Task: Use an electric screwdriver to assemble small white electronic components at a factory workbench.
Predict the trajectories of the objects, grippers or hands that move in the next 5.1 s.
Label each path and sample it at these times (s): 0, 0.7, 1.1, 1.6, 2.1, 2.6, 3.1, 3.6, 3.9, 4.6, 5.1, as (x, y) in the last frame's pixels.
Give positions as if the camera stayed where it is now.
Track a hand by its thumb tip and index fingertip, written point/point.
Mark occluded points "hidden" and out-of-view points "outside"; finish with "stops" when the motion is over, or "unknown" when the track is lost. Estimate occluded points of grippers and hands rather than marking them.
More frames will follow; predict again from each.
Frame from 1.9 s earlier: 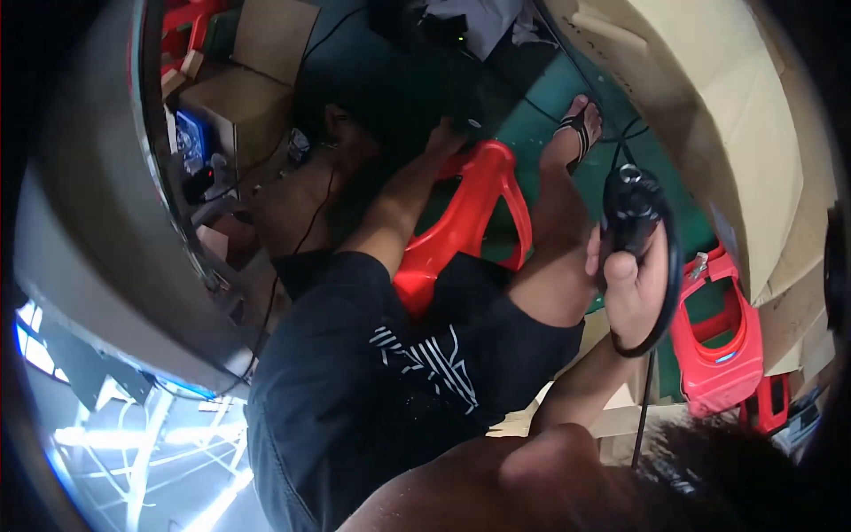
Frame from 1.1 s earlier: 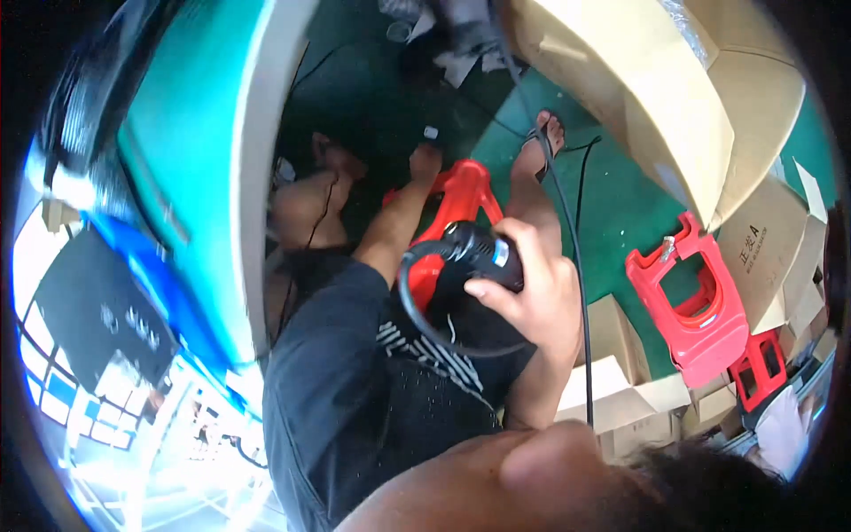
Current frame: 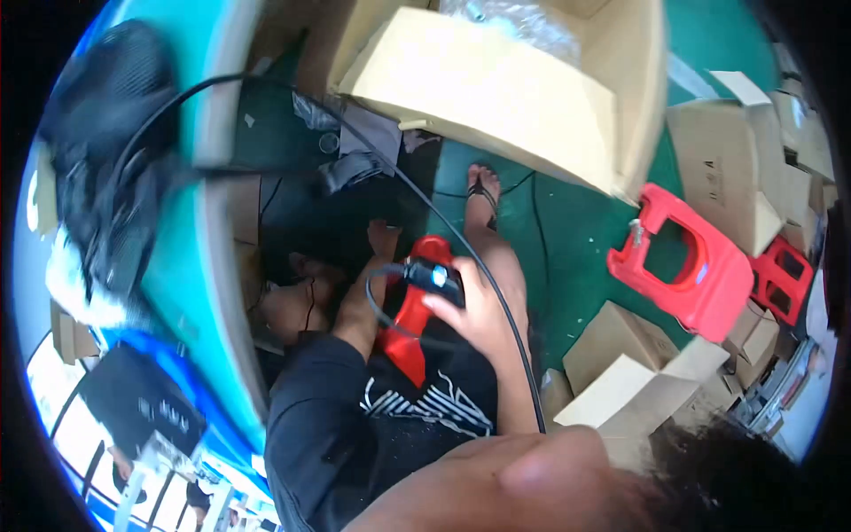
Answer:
black electric screwdriver: (436, 281) (364, 485) (303, 517) (244, 529) outside (229, 529) hidden outside hidden (143, 531) (128, 522)
pale blue handheld fan body: hidden (300, 526) (300, 526) outside outside outside outside (244, 531) outside outside outside
small white end cap: hidden hidden hidden (290, 306) (399, 314) (387, 316) (394, 318) (382, 300) (415, 327) (342, 412) (376, 314)
left hand: (400, 224)/(389, 221) (356, 474)/(354, 471) (313, 520)/(291, 523) (314, 524)/outside outside/(260, 527) outside/(236, 514) outside/(228, 512) outside/(226, 514) outside/(227, 517) (270, 531)/(242, 494) outside/(226, 505)
right hand: (442, 300)/(469, 267) (365, 485)/(345, 478) (325, 516)/(298, 513) (271, 531)/(237, 515) outside/(236, 518) outside/(226, 507) unknown

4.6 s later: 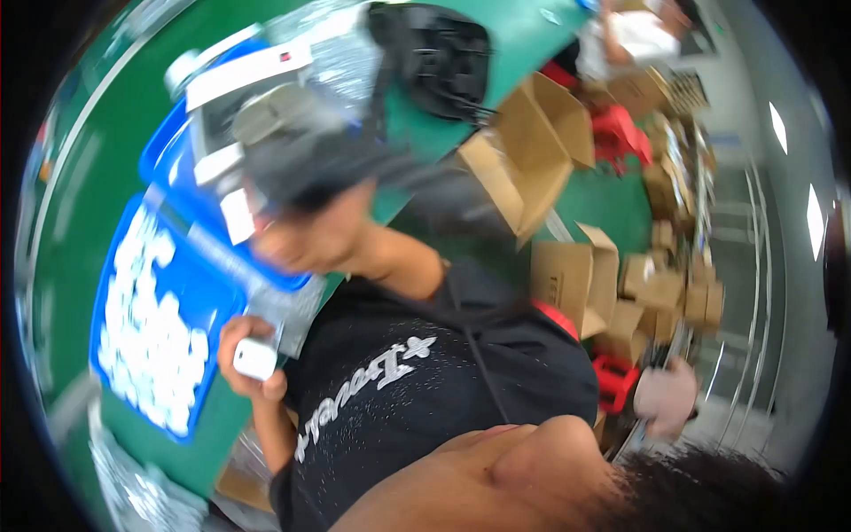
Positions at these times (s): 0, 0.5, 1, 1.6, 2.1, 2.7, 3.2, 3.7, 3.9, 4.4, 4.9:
black electric screwdriver: (312, 166) (300, 134) (347, 196) (319, 338) (295, 356) (372, 300) (294, 365) (173, 286) (152, 307) (157, 320) (174, 319)
pale blue handheld fan body: (259, 348) (274, 330) (298, 325) (321, 305) (336, 300) (338, 294) (346, 282) (116, 181) (100, 161) (57, 371) (57, 371)
pale blue handheld fan body: (169, 478) (169, 478) (169, 478) (169, 478) (169, 478) (169, 478) (169, 478) (169, 478) (169, 478) (162, 479) (195, 478)
small white end cap: (254, 359) (289, 317) (296, 321) (305, 309) (305, 312) (305, 307) (304, 306) hidden hidden hidden hidden
left hand: (282, 368)/(249, 320) (321, 337)/(284, 290) (327, 344)/(284, 295) (332, 337)/(289, 287) (334, 339)/(288, 286) (337, 341)/(292, 285) (335, 335)/(294, 284) (146, 180)/(132, 156) (125, 146)/(116, 132) (154, 461)/(148, 482) (191, 476)/(186, 498)
right hand: (234, 233)/(258, 132) (428, 157)/(281, 80) (527, 254)/(265, 105) (396, 486)/(239, 428) (332, 462)/(274, 446) (542, 402)/(326, 263) (331, 463)/(275, 421) (178, 326)/(154, 248) (180, 314)/(143, 282) (192, 315)/(155, 299) (203, 313)/(175, 295)

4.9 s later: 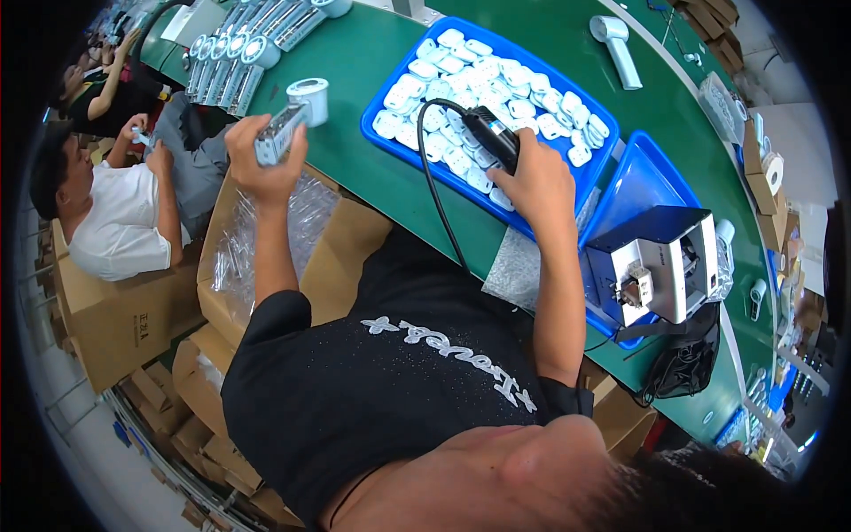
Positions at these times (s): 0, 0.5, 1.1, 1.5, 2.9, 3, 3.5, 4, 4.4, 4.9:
black electric screwdriver: (496, 140) (486, 149) (569, 142) (628, 296) (641, 392) (634, 362) (659, 370) (621, 426) (620, 385) (622, 372)
pale blue handheld fan body: (286, 126) (337, 170) (428, 199) (543, 287) (557, 320) (557, 321) (552, 318) (555, 318) (563, 319) (562, 318)
small white end cap: hidden hidden hidden (558, 309) (573, 326) (573, 326) (568, 323) (569, 323) stops
left hand: (300, 124)/(272, 111) (366, 163)/(312, 155) (476, 236)/(455, 185) (545, 338)/(569, 284) (565, 351)/(587, 312) stops
right hand: (504, 177)/(522, 146) (498, 179)/(516, 152) (547, 176)/(574, 132) (565, 304)/(607, 253) (680, 449)/(729, 432) (680, 428)/(732, 405) (696, 448)/(738, 370) (641, 494)/(675, 469) (637, 450)/(662, 447) (657, 444)/(702, 418)

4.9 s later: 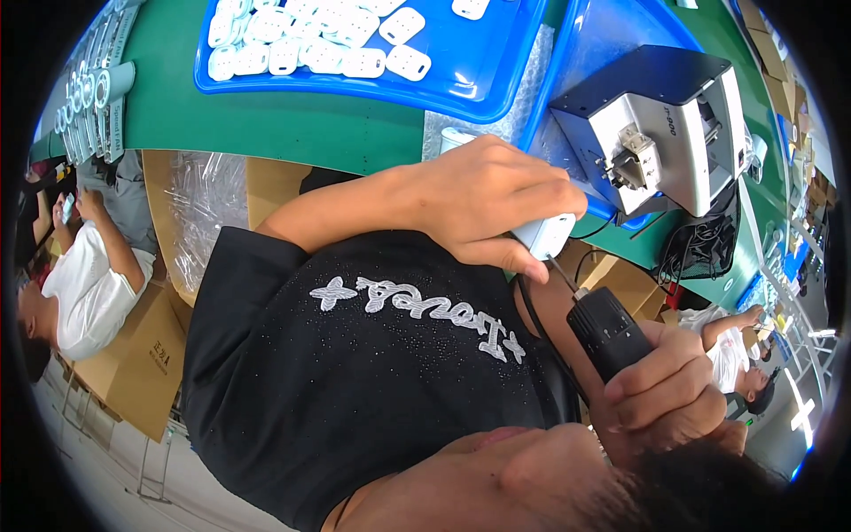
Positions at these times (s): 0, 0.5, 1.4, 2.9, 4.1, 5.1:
black electric screwdriver: (621, 348) (721, 322) outside (655, 341) (724, 270) (635, 328)
pale blue handheld fan body: (532, 231) (547, 66) (773, 87) stops
pale blue handheld fan body: (113, 109) (113, 109) (111, 108) (529, 212) (550, 217) (528, 222)
small white end cap: (553, 237) (567, 63) hidden hidden hidden hidden
small white end cap: hidden hidden outside (542, 222) (561, 228) (550, 233)
left hand: (545, 275)/(570, 210) (558, 85)/(575, 34) (124, 102)/(97, 115) (530, 283)/(553, 202) (546, 287)/(578, 203) (537, 284)/(563, 203)
right hand: (648, 482)/(716, 459) (723, 389)/(796, 243) outside (689, 490)/(760, 425) (730, 398)/(779, 268) (675, 479)/(757, 473)

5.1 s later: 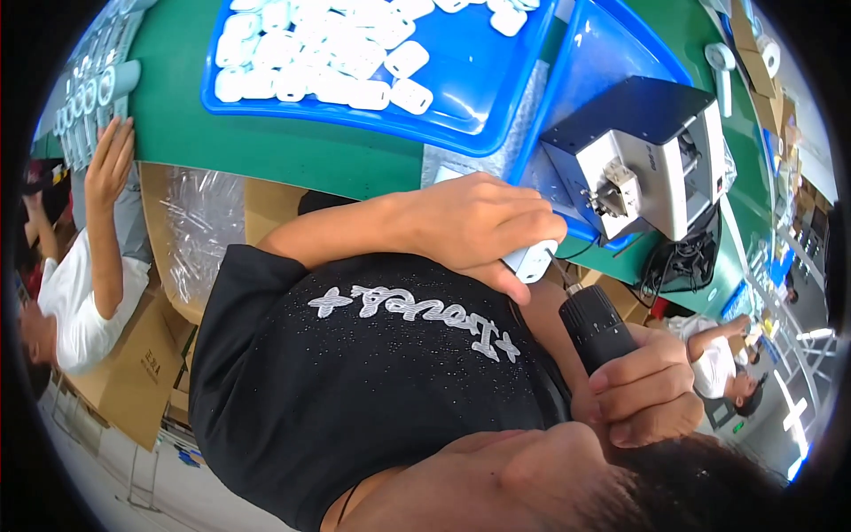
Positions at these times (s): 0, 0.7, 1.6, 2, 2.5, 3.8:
black electric screwdriver: (608, 346) (604, 361) (397, 58) (507, 105) (560, 197) (606, 355)
pale blue handheld fan body: (519, 255) (490, 286) outside stops
pale blue handheld fan body: (120, 100) (120, 100) (120, 100) (117, 160) (481, 229) (514, 254)
small white end cap: (537, 261) (518, 281) hidden hidden hidden hidden
small white end cap: hidden hidden hidden (440, 166) (501, 238) (535, 261)
left hand: (524, 306)/(549, 234) (509, 323)/(534, 250) unknown
right hand: (646, 471)/(721, 466) (647, 485)/(715, 469) (419, 114)/(440, 48) (418, 173)/(471, 64) (484, 239)/(548, 164) (641, 475)/(709, 449)

